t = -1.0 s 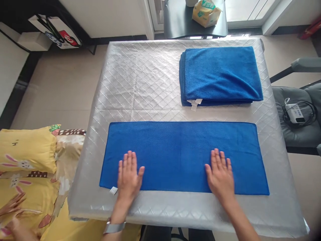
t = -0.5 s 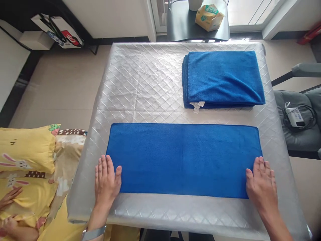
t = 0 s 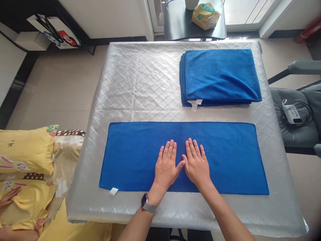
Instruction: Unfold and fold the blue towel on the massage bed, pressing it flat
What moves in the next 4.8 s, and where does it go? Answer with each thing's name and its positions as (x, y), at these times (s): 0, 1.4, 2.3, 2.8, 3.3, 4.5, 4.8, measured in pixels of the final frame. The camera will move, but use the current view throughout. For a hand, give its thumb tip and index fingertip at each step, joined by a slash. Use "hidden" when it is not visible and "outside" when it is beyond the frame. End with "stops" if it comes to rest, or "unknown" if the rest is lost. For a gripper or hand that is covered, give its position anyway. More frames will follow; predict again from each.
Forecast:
left hand: (185, 161)/(176, 143) (144, 148)/(135, 134) (182, 137)/(177, 122) (128, 132)/(119, 120) (130, 132)/(122, 121) (127, 131)/(122, 121) (127, 131)/(121, 121)
right hand: (184, 155)/(188, 141) (212, 145)/(217, 131) (188, 136)/(187, 124) (243, 131)/(250, 121) (242, 132)/(247, 120) stops

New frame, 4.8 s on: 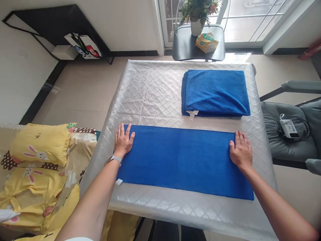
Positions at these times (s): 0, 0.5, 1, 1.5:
left hand: (134, 133)/(130, 124) (133, 132)/(131, 124) (133, 132)/(130, 124) (183, 143)/(180, 128)
right hand: (232, 142)/(237, 131) (232, 142)/(237, 131) (232, 140)/(238, 132) (178, 141)/(179, 128)

